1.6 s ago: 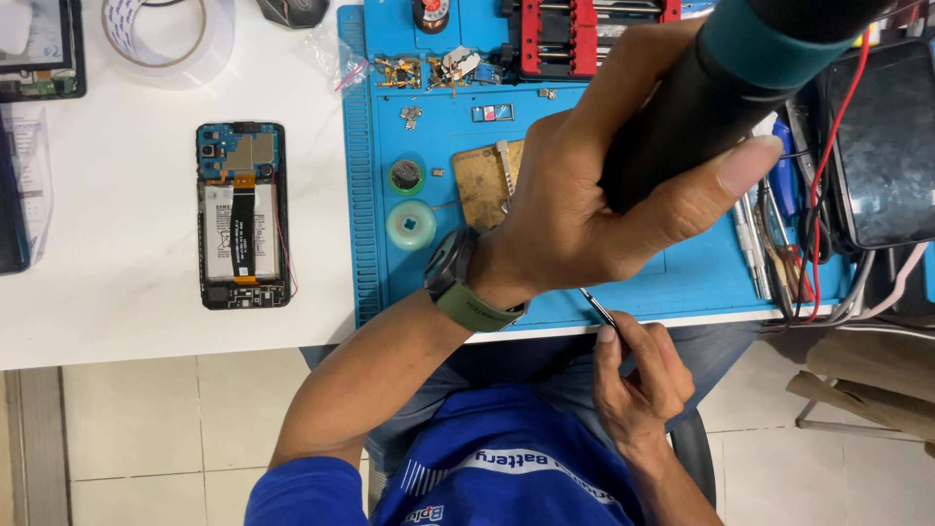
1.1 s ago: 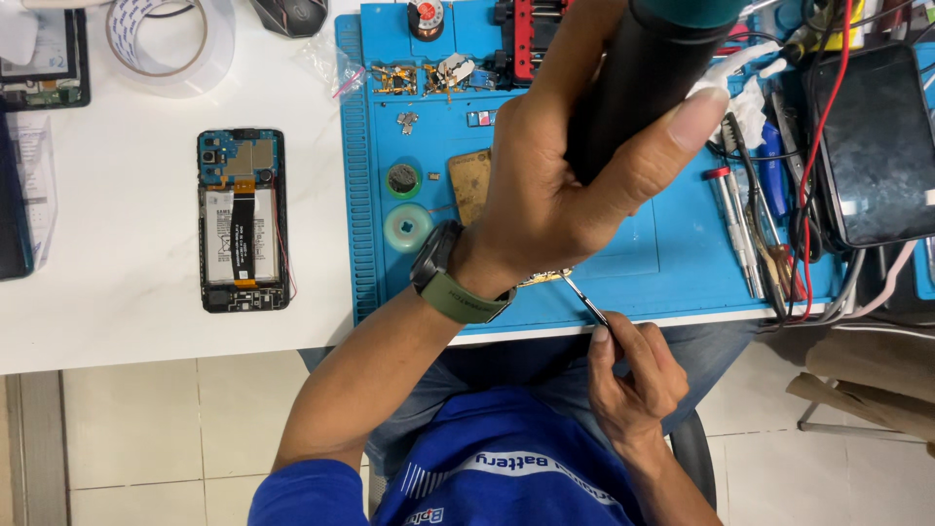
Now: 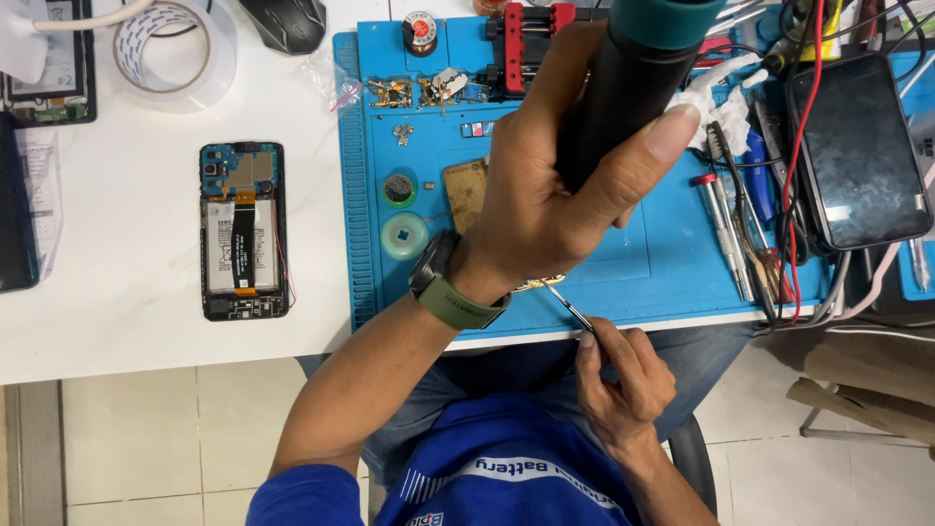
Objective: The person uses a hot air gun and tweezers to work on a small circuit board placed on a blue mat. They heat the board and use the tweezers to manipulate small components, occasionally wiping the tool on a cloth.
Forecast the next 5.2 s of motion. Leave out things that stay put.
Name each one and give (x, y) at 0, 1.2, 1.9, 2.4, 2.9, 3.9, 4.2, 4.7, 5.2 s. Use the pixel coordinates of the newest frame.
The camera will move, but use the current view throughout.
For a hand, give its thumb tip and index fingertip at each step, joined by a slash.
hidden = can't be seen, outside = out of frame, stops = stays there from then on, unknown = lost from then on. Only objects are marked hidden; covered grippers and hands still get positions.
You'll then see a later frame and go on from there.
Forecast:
black hot air gun with teal ring: (625, 91) (626, 90) (628, 83) (614, 78) (513, 121) (360, 101) (363, 100) (366, 103) (374, 100)
curved black tweezers: (583, 320) (588, 317) (590, 314) (585, 314) (587, 315) (586, 314) (587, 314) (624, 292) (618, 251)
left hand: (677, 134)/(658, 80) (683, 134)/(657, 88) (685, 127)/(658, 83) (676, 120)/(649, 77) outside outside/(344, 21) outside/(347, 20) outside/(348, 19) outside/(362, 31)
right hand: (592, 333)/(592, 319) (599, 330)/(599, 316) (600, 328)/(600, 315) (596, 331)/(595, 318) (596, 329)/(595, 318) (596, 330)/(595, 317) (596, 330)/(596, 317) (627, 318)/(625, 297) (627, 252)/(619, 260)

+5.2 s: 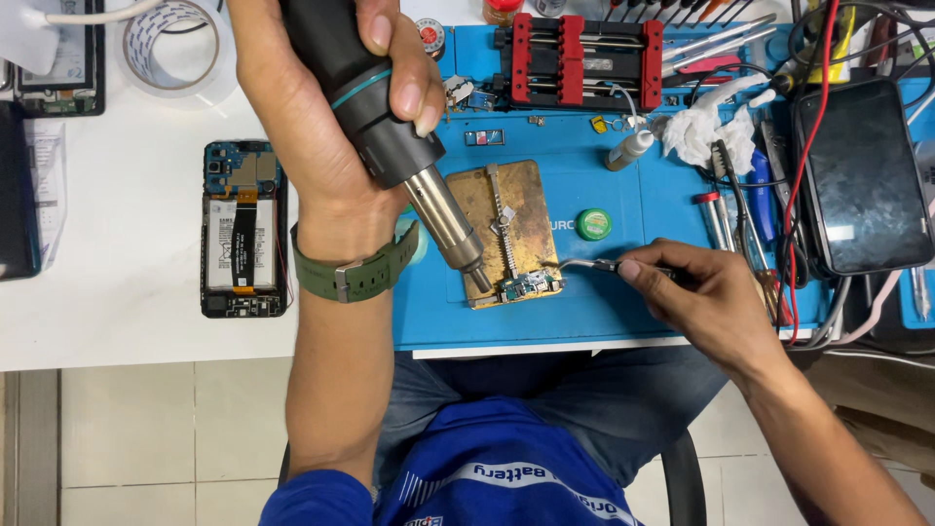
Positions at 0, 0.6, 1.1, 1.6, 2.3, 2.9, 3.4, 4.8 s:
black hot air gun with teal ring: (374, 114) (348, 101) (352, 70) (361, 96) (370, 109) (359, 113) (364, 115) (436, 136)
curved black tweezers: (617, 266) (607, 269) (617, 271) (574, 181) (516, 166) (567, 168) (580, 194) (608, 285)
brass holder with small circuit board: (504, 234) (504, 234) (504, 234) (504, 234) (506, 239) (522, 246) (524, 257) (468, 210)
left hand: outside/(364, 46) outside/(337, 30) outside outside/(350, 41) outside/(357, 46) (236, 22)/(358, 79) (243, 23)/(354, 70) (357, 6)/(420, 56)
right hand: (625, 268)/(618, 275) (620, 273)/(604, 273) (631, 279)/(610, 267) (561, 191)/(552, 151) (525, 217)/(512, 151) (566, 207)/(557, 183) (573, 231)/(574, 207) (615, 293)/(597, 271)

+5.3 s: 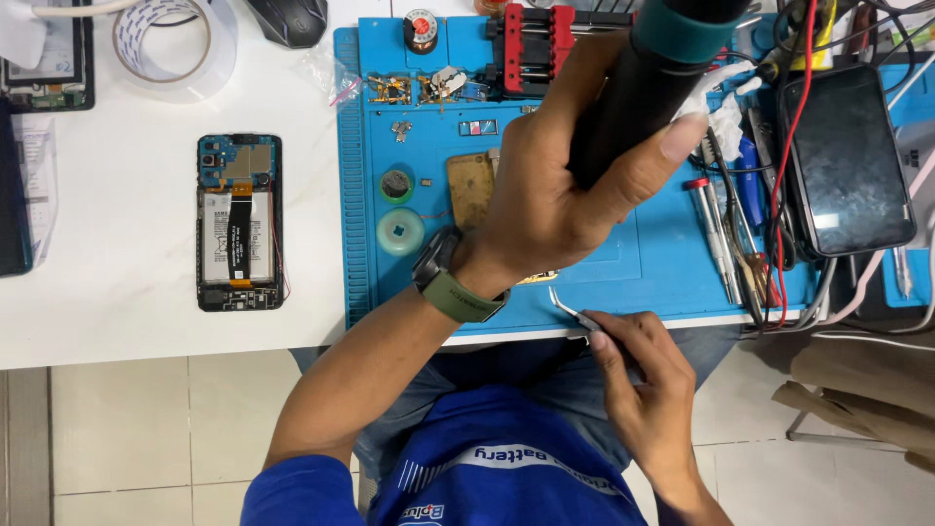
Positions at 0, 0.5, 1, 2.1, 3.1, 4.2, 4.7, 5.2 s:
black hot air gun with teal ring: (643, 91) (638, 93) (635, 95) (628, 93) (627, 95) (624, 96) (602, 90) (594, 97)
curved black tweezers: (587, 321) (581, 306) (577, 303) (577, 302) (575, 301) (576, 301) (577, 302) (642, 193)
left hand: (685, 138)/(661, 78) (679, 142)/(655, 80) (677, 145)/(656, 81) (671, 137)/(649, 80) (671, 141)/(650, 78) (671, 143)/(647, 85) (655, 127)/(631, 89) (650, 111)/(631, 75)
right hand: (599, 333)/(590, 311) (591, 313)/(577, 299) (587, 309)/(579, 301) (586, 307)/(576, 305) (585, 308)/(575, 303) (586, 307)/(576, 303) (587, 309)/(578, 304) (631, 193)/(626, 199)

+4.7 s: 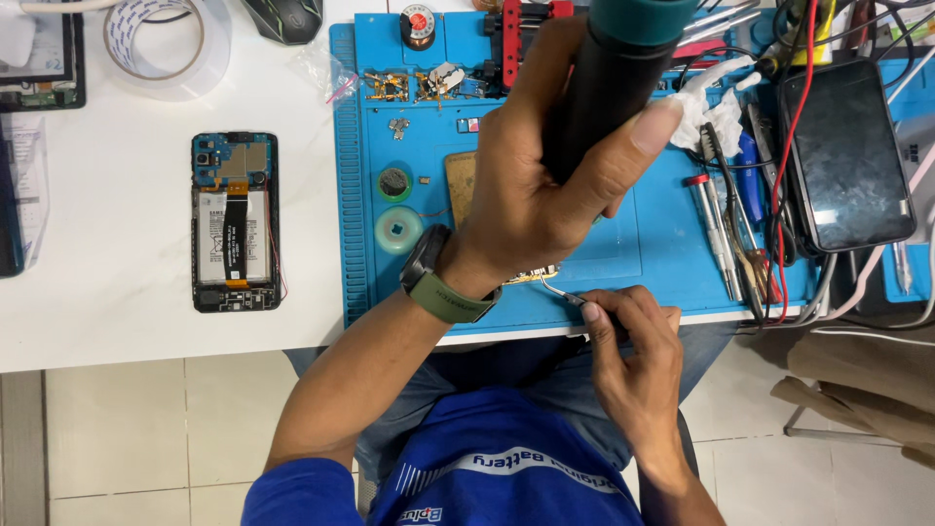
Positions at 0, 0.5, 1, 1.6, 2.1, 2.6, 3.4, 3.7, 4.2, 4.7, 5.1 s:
black hot air gun with teal ring: (608, 85) (601, 92) (361, 126) (193, 153) (226, 113) (228, 113) (344, 119) (352, 119) (347, 117) (342, 123) (341, 125)
curved black tweezers: (579, 301) (644, 191) (645, 187) (470, 117) (444, 110) (462, 117) (616, 288) (660, 269) (630, 260) (616, 282) (649, 243)
small silver charging connector: hidden hidden hidden hidden hidden (409, 131) (578, 254) (580, 254) (580, 255) (588, 249) (584, 244)
left hand: (663, 122)/(637, 84) (660, 105)/(638, 69) outside/(381, 46) outside/(171, 60) outside/(215, 36) outside/(216, 35) outside/(348, 48) outside/(361, 49) outside/(356, 56) outside/(347, 62) outside/(348, 59)
right hand: (589, 308)/(579, 303) (633, 191)/(628, 196) (654, 193)/(654, 187) (477, 118)/(485, 137) (447, 104)/(469, 130) (484, 114)/(490, 133) (649, 303)/(633, 287) (666, 283)/(666, 265) (642, 268)/(632, 260) (638, 297)/(636, 283) (664, 250)/(656, 248)

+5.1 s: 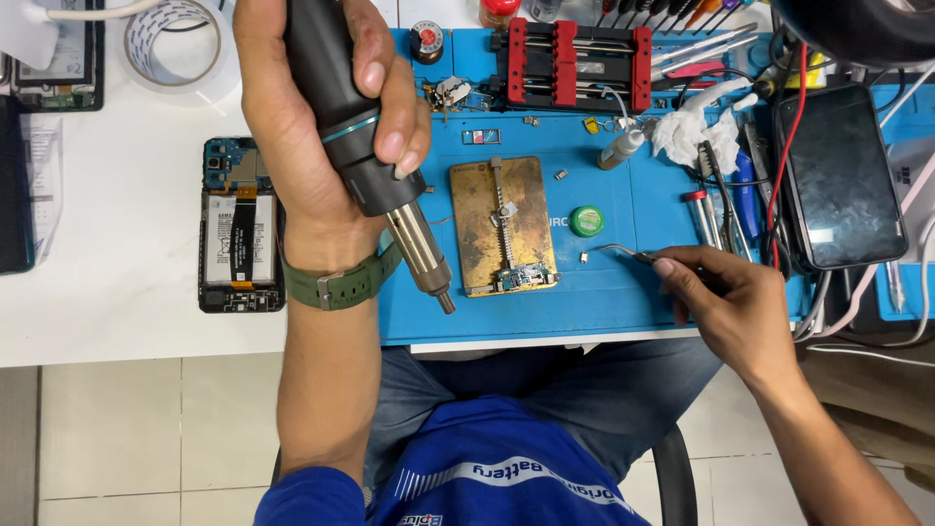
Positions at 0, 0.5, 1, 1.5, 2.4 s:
curved black tweezers: (646, 257) (605, 267) (604, 261) (613, 263) (672, 272)
left hand: outside/(361, 77) outside/(358, 74) outside/(342, 69) stops
right hand: (660, 265)/(653, 263) (600, 273)/(583, 244) (603, 264)/(586, 246) (611, 267)/(596, 241) (657, 284)/(664, 275)

